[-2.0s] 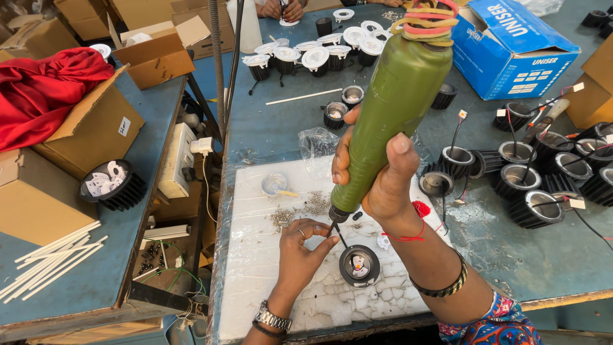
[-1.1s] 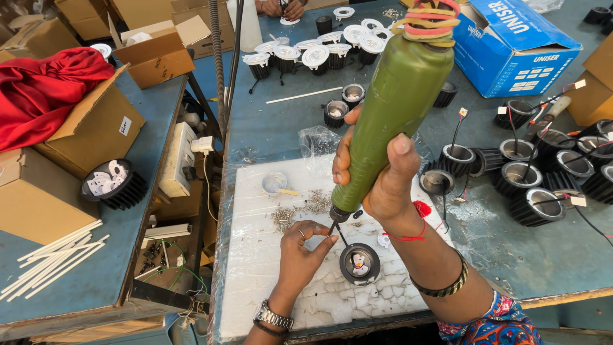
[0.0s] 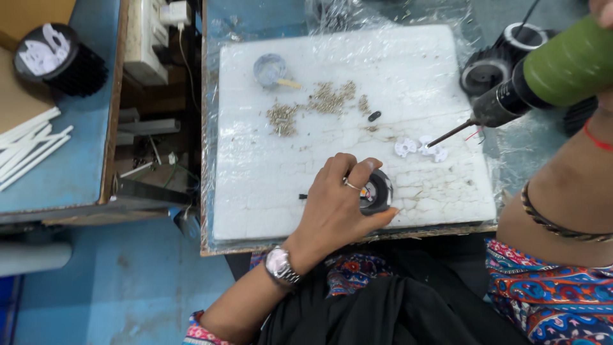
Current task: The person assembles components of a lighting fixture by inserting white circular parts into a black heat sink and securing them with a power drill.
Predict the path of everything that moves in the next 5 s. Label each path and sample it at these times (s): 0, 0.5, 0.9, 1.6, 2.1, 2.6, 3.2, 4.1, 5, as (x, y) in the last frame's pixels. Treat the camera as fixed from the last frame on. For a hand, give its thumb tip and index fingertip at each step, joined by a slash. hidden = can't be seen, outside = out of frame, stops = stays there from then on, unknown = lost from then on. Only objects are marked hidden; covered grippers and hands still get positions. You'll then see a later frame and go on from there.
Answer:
green electric screwdriver: (570, 65) (509, 146) (499, 151) (472, 164) (462, 167) (456, 166) (474, 152) (530, 79) outside
black finned heat sink with LED and cable: (370, 192) (363, 188) (368, 189) (361, 195) (360, 195) (360, 195) (362, 194) (364, 198) (345, 196)
left hand: (391, 214)/(380, 162) (350, 214)/(360, 197) (354, 217)/(367, 203) (343, 219)/(346, 208) (342, 219)/(349, 209) (343, 218)/(347, 209) (346, 209)/(346, 207) (344, 217)/(348, 211) (342, 227)/(347, 177)
right hand: outside (552, 140)/(575, 148) (533, 146)/(576, 149) (537, 148)/(537, 156) (506, 164)/(516, 160) (500, 167)/(505, 163) (519, 136)/(500, 148) (594, 143)/(439, 90) outside

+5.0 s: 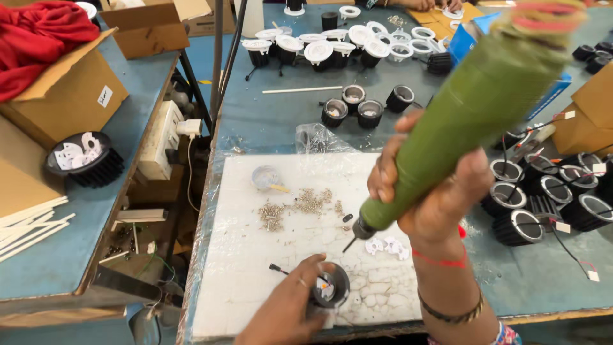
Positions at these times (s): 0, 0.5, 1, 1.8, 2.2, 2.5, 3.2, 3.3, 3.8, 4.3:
green electric screwdriver: (460, 120) (413, 153) (443, 153) (418, 218) (416, 228) (413, 209) (461, 111) (419, 99) hidden hidden
black finned heat sink with LED and cable: (328, 287) (329, 289) (329, 286) (331, 281) (332, 280) (330, 282) (336, 285) (336, 286) (347, 261) (346, 263)
left hand: (323, 321)/(329, 269) (337, 314)/(327, 288) (340, 314)/(328, 286) (339, 302)/(325, 255) (340, 296)/(324, 256) (341, 300)/(324, 258) (345, 310)/(327, 258) (346, 310)/(330, 257) (361, 280)/(334, 237) (360, 284)/(336, 241)
right hand: (478, 157)/(397, 139) (446, 178)/(367, 150) (480, 196)/(388, 167) (462, 234)/(409, 197) (464, 241)/(402, 196) (457, 228)/(387, 194) (494, 158)/(404, 118) (451, 136)/(401, 95) (352, 283)/(362, 255) (351, 269)/(358, 262)

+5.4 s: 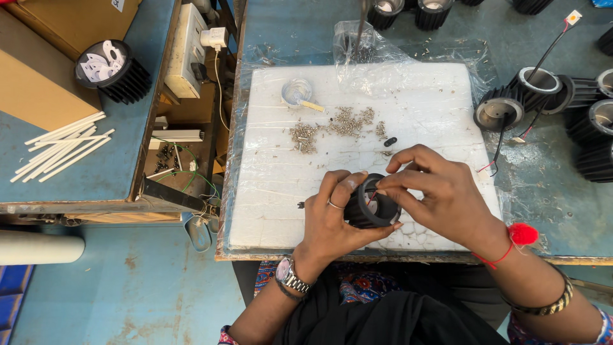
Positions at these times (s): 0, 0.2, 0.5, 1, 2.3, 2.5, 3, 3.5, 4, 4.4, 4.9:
black finned heat sink with LED and cable: (372, 202) (373, 203) (374, 202) (403, 195) (529, 228) (519, 215) (494, 262) (468, 261) (468, 253) (462, 257) (447, 246)
left hand: (398, 225)/(363, 174) (399, 226)/(365, 174) (399, 226)/(370, 174) (381, 223)/(373, 169) (476, 286)/(473, 208) (473, 263)/(454, 191) (428, 254)/(426, 240) (407, 247)/(407, 239) (389, 239)/(390, 235) (401, 237)/(405, 231) (391, 228)/(391, 224)
right hand: (389, 194)/(383, 185) (390, 195)/(379, 186) (396, 199)/(382, 187) (387, 227)/(417, 155) (571, 279)/(597, 204) (563, 263)/(582, 189) (599, 252)/(487, 201) (539, 250)/(469, 207) (432, 278)/(537, 245) (429, 292)/(516, 252) (417, 277)/(489, 232)

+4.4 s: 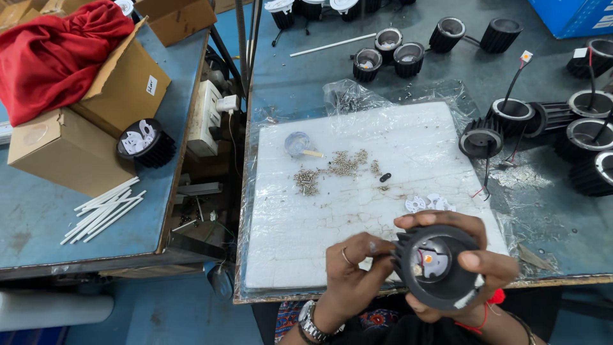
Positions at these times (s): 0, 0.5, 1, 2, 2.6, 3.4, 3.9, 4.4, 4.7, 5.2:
black finned heat sink with LED and cable: (438, 265) (427, 258) (400, 251) (388, 230) (394, 231) (395, 240) (394, 231) stops
left hand: (391, 255)/(393, 249) (382, 248)/(379, 243) (358, 238)/(354, 259) (356, 220)/(364, 225) (360, 222)/(365, 224) (365, 225)/(368, 229) (363, 227)/(368, 228) (365, 225)/(370, 220) (395, 267)/(384, 207) (400, 254)/(379, 211)
right hand: (407, 296)/(468, 252) (400, 286)/(451, 239) (395, 288)/(413, 246) (374, 254)/(380, 222) (378, 257)/(385, 237) (397, 254)/(396, 231) (399, 231)/(403, 223) (396, 231)/(397, 223) (397, 240)/(403, 231) (393, 227)/(400, 217)

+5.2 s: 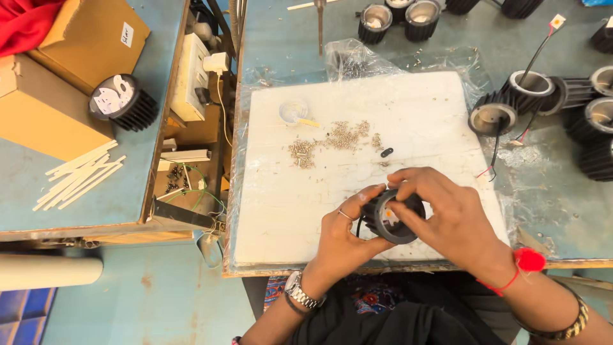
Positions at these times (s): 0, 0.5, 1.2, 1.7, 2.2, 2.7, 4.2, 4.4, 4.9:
black finned heat sink with LED and cable: (395, 216) (395, 214) (382, 220) (372, 211) (396, 189) (409, 197) (376, 197) (379, 196) (381, 195)
left hand: (400, 235)/(381, 188) (405, 238)/(383, 189) (392, 233)/(367, 194) (386, 230)/(354, 188) (391, 228)/(369, 165) (410, 229)/(409, 173) (395, 214)/(383, 183) (395, 214)/(385, 189) (392, 214)/(373, 182)
right hand: (396, 207)/(404, 197) (396, 200)/(396, 180) (379, 209)/(368, 185) (392, 228)/(386, 208) (388, 203)/(390, 174) (434, 176)/(402, 176) (391, 242)/(388, 233) (394, 243)/(392, 234) (401, 255)/(395, 233)

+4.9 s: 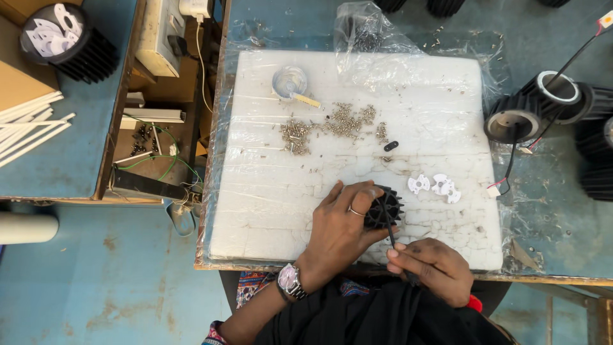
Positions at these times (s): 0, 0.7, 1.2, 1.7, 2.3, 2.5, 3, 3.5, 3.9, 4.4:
small black oval cable clamp: (391, 146) (391, 146) (394, 146) (403, 155) (394, 195) (395, 194) (386, 196) (386, 196) hidden hidden
left hand: (391, 230)/(376, 194) (393, 231)/(385, 202) (392, 239)/(390, 208) (373, 225)/(389, 212) (382, 225)/(387, 215) (383, 224)/(389, 213) (386, 226)/(388, 218) (387, 216)/(390, 205) (385, 214)/(378, 216) (386, 212)/(375, 218)
right hand: (395, 274)/(393, 253) (395, 267)/(383, 250) (400, 154)/(394, 144) (414, 160)/(410, 154) (403, 204)/(403, 196) (405, 201)/(406, 192) (398, 212)/(398, 206) (405, 226)/(396, 212) (412, 146)/(411, 139) (397, 145)/(395, 138)

